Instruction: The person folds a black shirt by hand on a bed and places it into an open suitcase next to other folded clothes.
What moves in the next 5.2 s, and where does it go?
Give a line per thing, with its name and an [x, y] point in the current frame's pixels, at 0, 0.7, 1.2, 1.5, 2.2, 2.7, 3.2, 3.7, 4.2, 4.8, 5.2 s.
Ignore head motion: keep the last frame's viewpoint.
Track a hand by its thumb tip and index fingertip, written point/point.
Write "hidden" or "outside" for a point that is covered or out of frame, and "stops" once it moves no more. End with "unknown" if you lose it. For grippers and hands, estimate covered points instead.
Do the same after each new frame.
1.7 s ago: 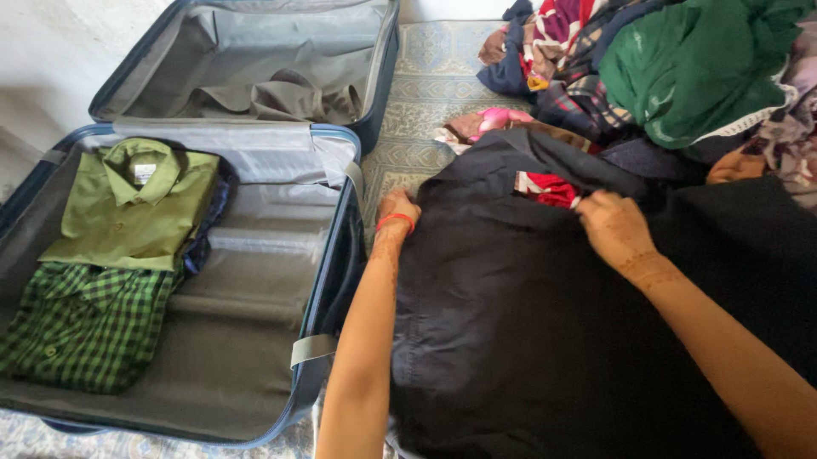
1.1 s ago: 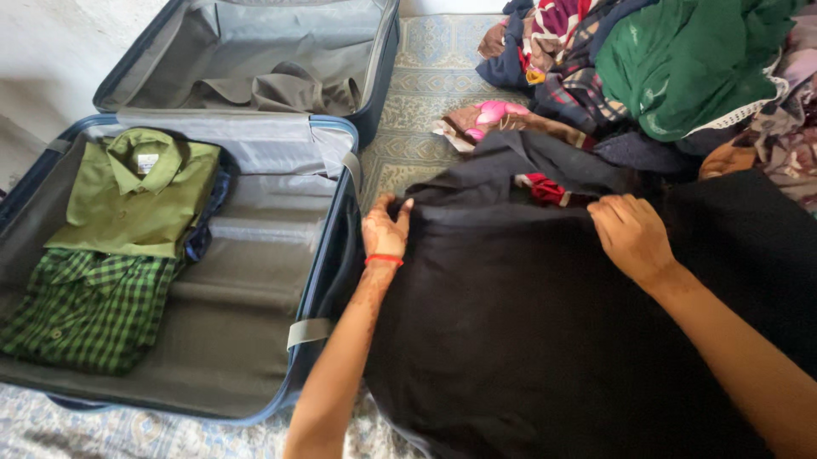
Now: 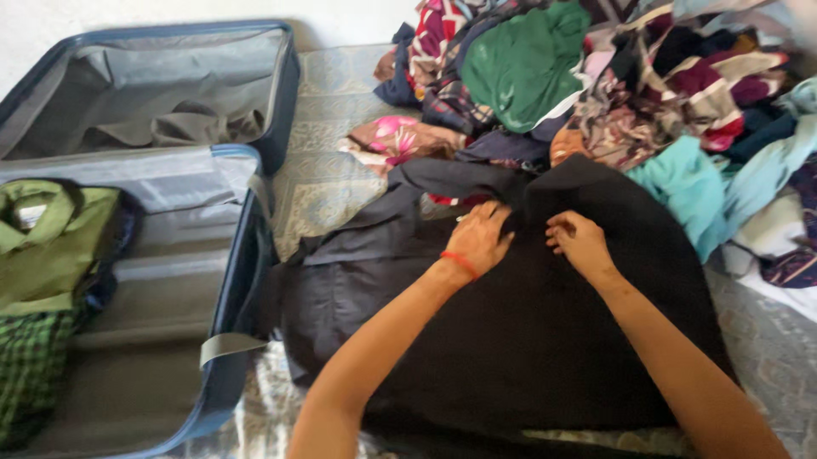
black long-sleeved shirt: [498, 312] [483, 316] [488, 309] [490, 312] [496, 311] [503, 313] [510, 317] [507, 323] [512, 336] [507, 314] [495, 290]
left hand: [511, 236]/[508, 213] [598, 256]/[624, 230] [599, 270]/[616, 243] [505, 251]/[510, 248] [502, 237]/[499, 230] [528, 253]/[520, 219] [523, 262]/[500, 214] [445, 330]/[437, 287] [355, 458]/[365, 399] [339, 397]/[346, 384] [330, 325]/[335, 318]
right hand: [554, 227]/[549, 221] [633, 203]/[616, 207] [638, 202]/[631, 195] [637, 203]/[632, 199] [652, 185]/[674, 187] [554, 232]/[565, 229] [603, 213]/[609, 203] [582, 287]/[585, 261] [589, 441]/[581, 418] [614, 391]/[610, 385] [589, 305]/[583, 295]

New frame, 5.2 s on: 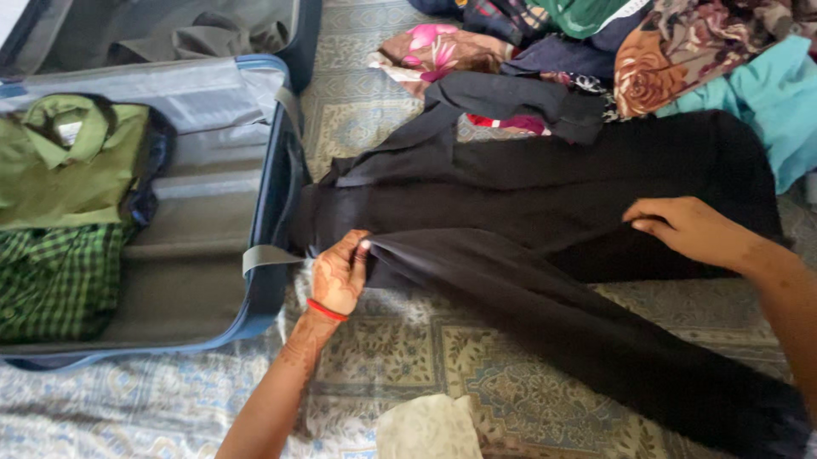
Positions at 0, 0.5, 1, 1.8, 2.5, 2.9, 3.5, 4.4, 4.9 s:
black long-sleeved shirt: [536, 210] [537, 204] [538, 208] [504, 202] [509, 207] [519, 202] [528, 202] [530, 205] [523, 205]
left hand: [367, 244]/[372, 238] [378, 239]/[375, 230] [373, 236]/[373, 228] [371, 260]/[356, 220] [331, 256]/[339, 232] [412, 263]/[416, 242] [505, 239]/[511, 223] [510, 238]/[508, 220] [514, 242]/[511, 220]
right hand: [636, 227]/[630, 218] [602, 266]/[603, 253] [584, 284]/[585, 270] [464, 246]/[452, 230] [472, 252]/[456, 230] [561, 255]/[547, 225] [750, 236]/[762, 224] [746, 242]/[763, 222] [741, 252]/[745, 239]

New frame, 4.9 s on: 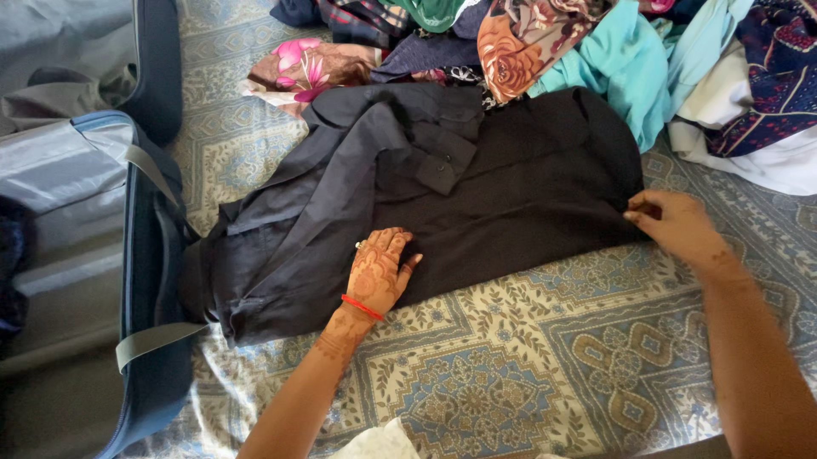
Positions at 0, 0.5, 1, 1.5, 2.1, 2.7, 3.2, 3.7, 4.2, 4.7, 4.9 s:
black long-sleeved shirt: [424, 214] [427, 215] [428, 215] [432, 217] [436, 215] [429, 218] [413, 225] [426, 225] [421, 224] [392, 223] [374, 232]
left hand: [417, 257]/[409, 236] [417, 258]/[411, 235] [433, 287]/[427, 233] [472, 290]/[487, 249] [418, 323]/[412, 265] [299, 286]/[293, 278] [305, 298]/[284, 271] [294, 316]/[297, 301] [257, 314]/[268, 309] [242, 347]/[241, 348] [236, 347]/[212, 337]
right hand: [626, 217]/[629, 204] [636, 204]/[641, 184] [638, 204]/[646, 185] [519, 281]/[507, 236] [530, 258]/[531, 209] [400, 176]/[414, 154] [489, 111]/[480, 99] [492, 174]/[488, 173] [540, 249]/[535, 244] [445, 287]/[425, 275] [360, 316]/[336, 311]

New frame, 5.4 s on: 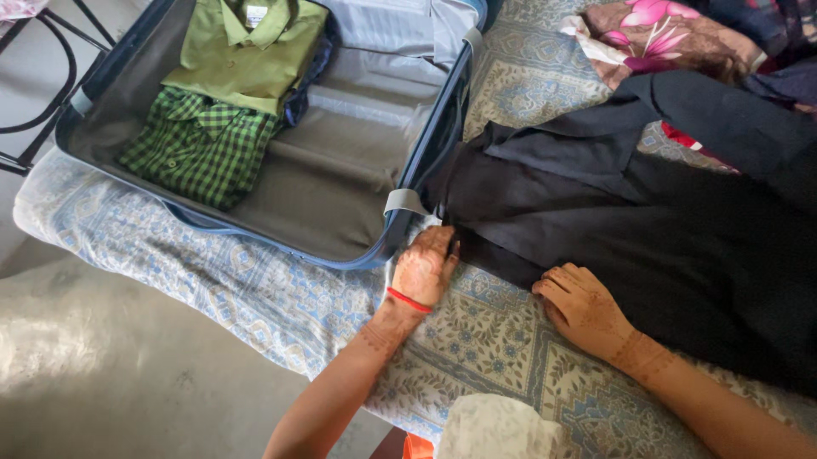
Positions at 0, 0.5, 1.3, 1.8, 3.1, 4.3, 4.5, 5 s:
black long-sleeved shirt: [670, 249] [663, 246] [690, 243] [717, 254] [675, 257] [660, 241] [659, 242] [676, 254]
left hand: [456, 244]/[450, 225] [445, 219]/[447, 212] [446, 246]/[447, 222] [495, 262]/[514, 228] [448, 241]/[448, 223] [429, 239]/[433, 219] [428, 240]/[434, 219] [453, 246]/[456, 219]
right hand: [544, 302]/[536, 290] [544, 297]/[533, 286] [582, 322]/[568, 303] outside [808, 369]/outside [597, 314]/[576, 282] [595, 320]/[570, 286] [605, 323]/[579, 296]

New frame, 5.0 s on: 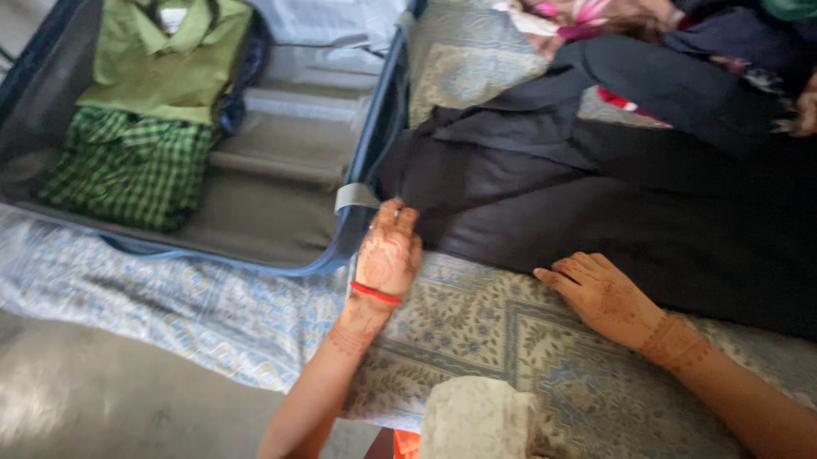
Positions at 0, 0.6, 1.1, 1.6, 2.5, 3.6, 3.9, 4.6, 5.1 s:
black long-sleeved shirt: [619, 217] [660, 217] [667, 221] [668, 220] [656, 219] [661, 217] [648, 218] [653, 225] [642, 217]
left hand: [412, 239]/[410, 212] [512, 250]/[504, 246] [517, 246]/[506, 241] [545, 235]/[540, 233] [681, 268]/[680, 256] [676, 281]/[682, 222] [629, 264]/[631, 210] [522, 184]/[519, 152] [518, 172]/[515, 146]
right hand: [565, 293]/[538, 270] [680, 316]/[674, 289] [728, 321]/[709, 310] outside outside outside outside [669, 203]/[667, 177] [683, 140]/[685, 124]

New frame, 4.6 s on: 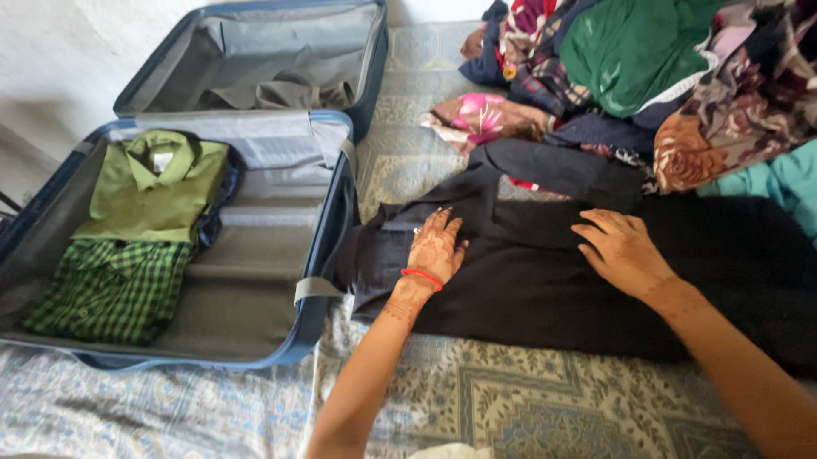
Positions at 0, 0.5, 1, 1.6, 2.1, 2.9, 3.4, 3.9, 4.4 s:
black long-sleeved shirt: [574, 270] [570, 265] [562, 264] [563, 266] [567, 268] [572, 265] [568, 267] [569, 261] [555, 250]
left hand: [465, 246]/[459, 220] [461, 236]/[456, 215] [459, 227]/[449, 210] [448, 232]/[434, 202] [441, 231]/[435, 210] [417, 234]/[424, 214] [407, 203]/[408, 207] [413, 195]/[408, 190] [388, 188]/[397, 178]
right hand: [583, 251]/[576, 229] [589, 200]/[587, 187] [646, 166]/[649, 163] [714, 253]/[704, 231] [595, 322]/[602, 301] [651, 315]/[642, 312] [683, 214]/[668, 206] [696, 206]/[686, 201] [547, 202]/[544, 194]

